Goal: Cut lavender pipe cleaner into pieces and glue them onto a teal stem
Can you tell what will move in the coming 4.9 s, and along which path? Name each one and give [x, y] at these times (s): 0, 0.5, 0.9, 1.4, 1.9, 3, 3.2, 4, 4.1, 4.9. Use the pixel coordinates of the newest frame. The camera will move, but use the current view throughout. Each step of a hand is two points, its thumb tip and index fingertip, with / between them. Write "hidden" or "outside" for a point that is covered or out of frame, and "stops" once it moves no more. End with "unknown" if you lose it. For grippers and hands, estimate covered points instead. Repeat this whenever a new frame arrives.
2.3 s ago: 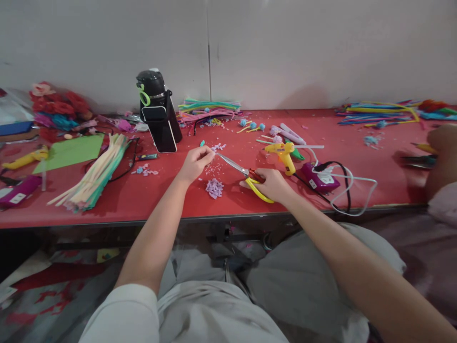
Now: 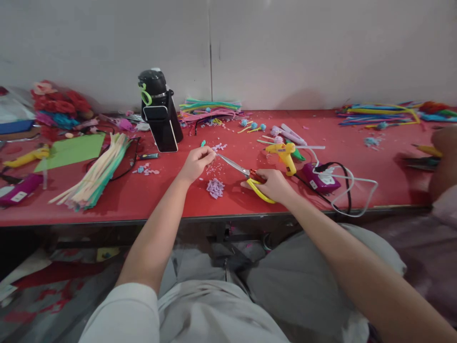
left hand: [217, 154]/[212, 162] [216, 154]/[212, 161] [217, 161]/[213, 168] [212, 159]/[208, 166] [210, 151]/[213, 150] [213, 146]/[215, 145] unknown
right hand: [240, 183]/[263, 184] [240, 183]/[263, 185] [241, 179]/[264, 182] [244, 177]/[266, 180] [253, 183]/[268, 183] [252, 183]/[266, 183] [252, 182]/[266, 182] [247, 179]/[265, 180] [247, 179]/[265, 180] [238, 176]/[258, 179]

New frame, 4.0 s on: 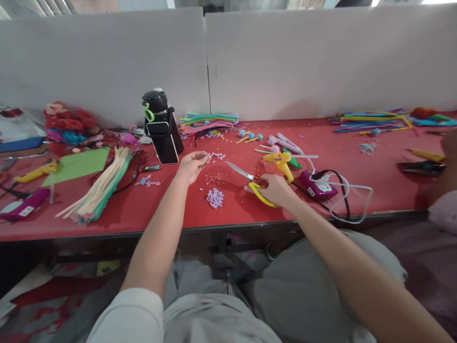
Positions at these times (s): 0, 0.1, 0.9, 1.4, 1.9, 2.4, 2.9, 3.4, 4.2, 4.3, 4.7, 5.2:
left hand: [208, 158]/[206, 154] [209, 158]/[206, 155] [214, 152]/[215, 159] [217, 154]/[219, 160] [219, 155]/[220, 161] [221, 155]/[220, 162] [222, 155]/[219, 161] [214, 155]/[214, 162] [214, 158]/[212, 169] stops
right hand: [246, 188]/[264, 189] [246, 188]/[264, 189] [237, 186]/[257, 188] [235, 185]/[255, 188] [237, 184]/[255, 190] [239, 182]/[254, 190] [238, 181]/[253, 191] [242, 180]/[258, 186] [241, 190]/[262, 188] stops

